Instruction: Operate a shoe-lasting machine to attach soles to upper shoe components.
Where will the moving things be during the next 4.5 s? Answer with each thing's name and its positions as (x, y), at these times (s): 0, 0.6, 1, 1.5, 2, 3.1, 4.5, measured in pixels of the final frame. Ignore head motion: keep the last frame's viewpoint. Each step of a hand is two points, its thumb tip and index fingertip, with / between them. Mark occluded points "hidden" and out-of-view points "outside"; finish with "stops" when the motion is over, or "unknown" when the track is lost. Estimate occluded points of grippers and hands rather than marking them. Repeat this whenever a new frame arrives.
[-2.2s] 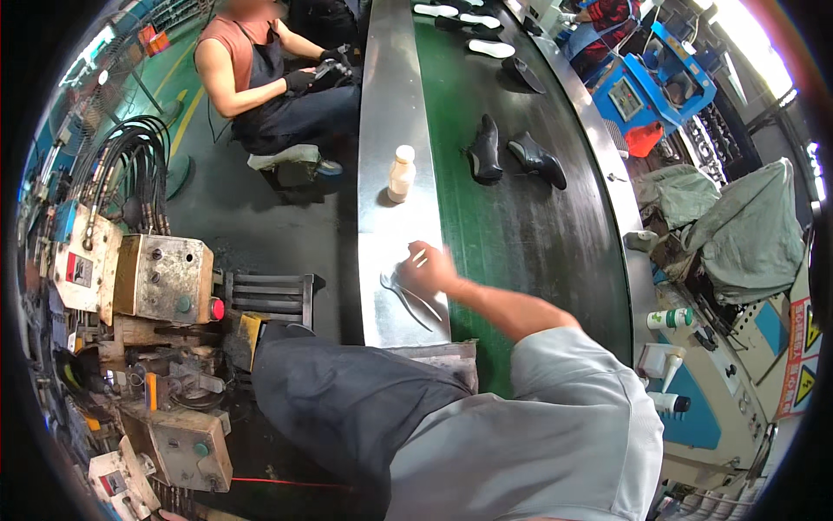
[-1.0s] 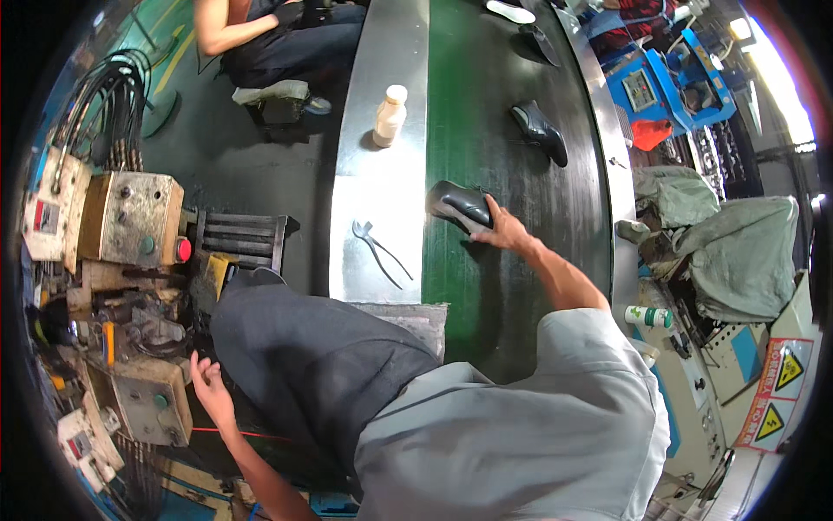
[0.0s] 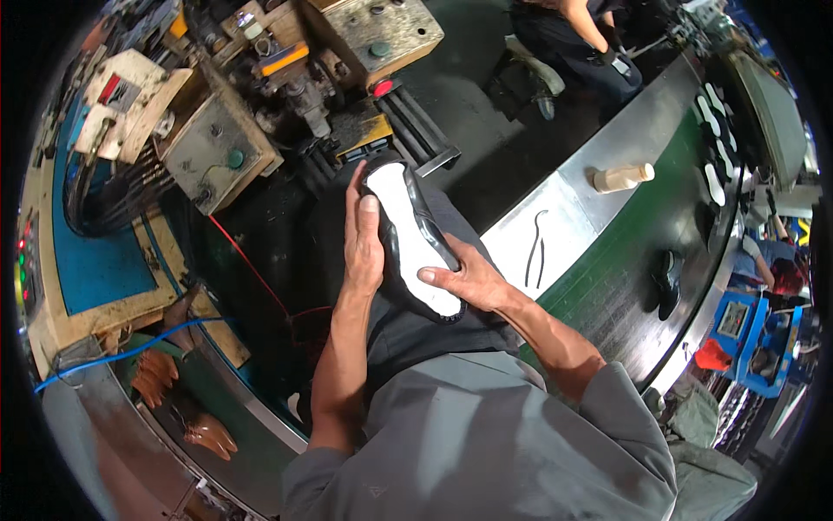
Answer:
black leather shoe with white insole: (410, 237) (405, 255) (398, 258) (394, 255) (392, 247) (338, 262) (409, 236)
left hand: (368, 193)/(366, 165) (397, 225)/(368, 183) (390, 229)/(367, 190) (367, 235)/(364, 198) (418, 295)/(368, 208) (326, 238)/(292, 197) (419, 307)/(381, 220)
right hand: (419, 273)/(424, 241) (397, 224)/(407, 186) (401, 221)/(394, 188) (406, 298)/(426, 233) (413, 258)/(424, 192) (385, 292)/(379, 218) (410, 252)/(434, 200)

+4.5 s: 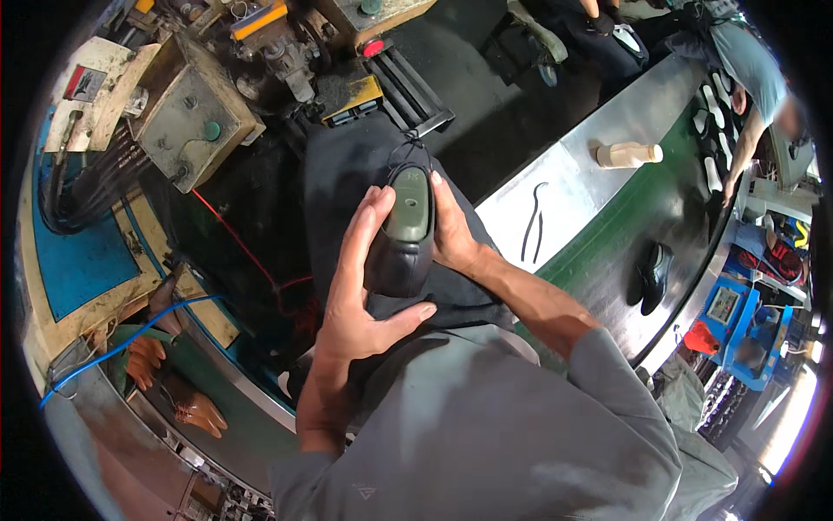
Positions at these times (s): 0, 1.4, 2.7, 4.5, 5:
black leather shoe with white insole: (404, 231) (338, 180) outside outside outside
left hand: (412, 294)/(370, 201) (269, 178)/(271, 149) (205, 39)/(212, 36) (314, 170)/(302, 151) (319, 169)/(309, 148)
right hand: (402, 228)/(431, 175) (399, 233)/(349, 220) (239, 37)/(211, 14) outside unknown

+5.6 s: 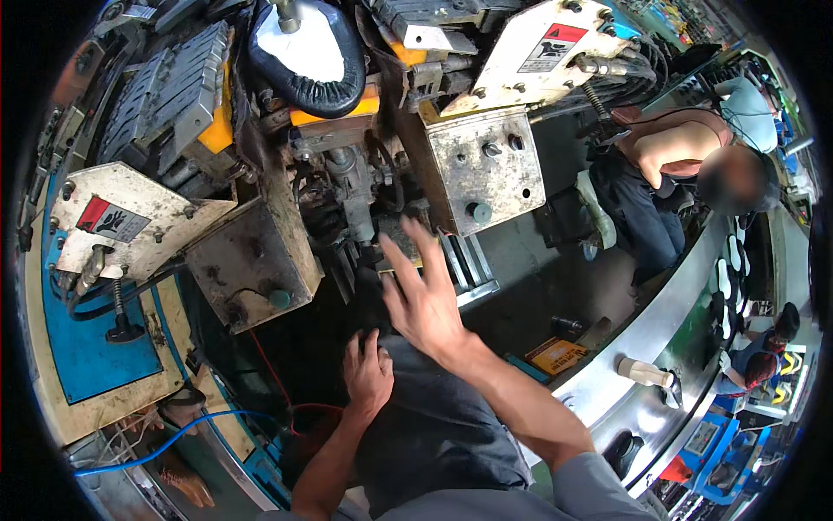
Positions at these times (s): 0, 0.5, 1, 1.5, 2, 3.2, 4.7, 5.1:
black leather shoe with white insole: (307, 55) (307, 55) (307, 55) (307, 55) (307, 55) (307, 55) (520, 504) (513, 492)
left hand: (381, 354)/(374, 332) (383, 350)/(372, 330) (368, 350)/(360, 335) (371, 349)/(364, 335) (375, 349)/(366, 334) (358, 326)/(344, 307) (503, 501)/(503, 447) (494, 478)/(489, 430)
right hand: (392, 280)/(389, 239) (403, 340)/(410, 333) (388, 347)/(390, 341) (391, 348)/(393, 342) unknown

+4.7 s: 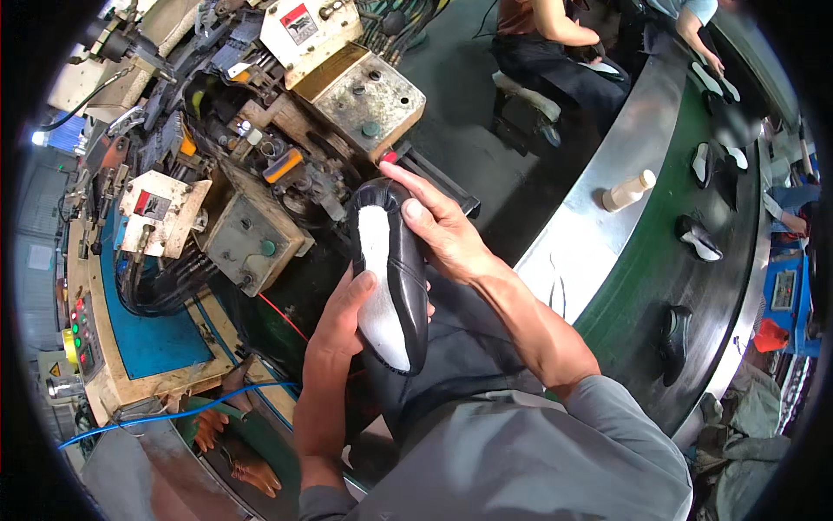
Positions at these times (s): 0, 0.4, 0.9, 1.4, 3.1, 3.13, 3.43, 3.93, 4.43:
black leather shoe with white insole: (387, 276) (399, 281) (413, 299) (408, 309) (388, 322) (384, 323) (380, 317) (436, 320) (389, 335)
metal lasting pliers: (557, 283) (557, 283) (557, 283) (572, 283) (399, 268) (399, 267) (545, 266) (573, 292) (573, 292)
left hand: (365, 273)/(406, 259) (402, 289)/(368, 234) (405, 324)/(393, 275) (415, 319)/(392, 290) (387, 323)/(395, 304) (381, 326)/(396, 306) (356, 340)/(406, 306) (402, 344)/(447, 311) (401, 361)/(383, 306)
right hand: (403, 206)/(382, 172) (414, 216)/(390, 191) (452, 242)/(449, 218) (570, 293)/(581, 283) (427, 280)/(429, 268) (431, 277)/(433, 264) (544, 283)/(551, 271) (459, 265)/(447, 233) (392, 261)/(384, 256)

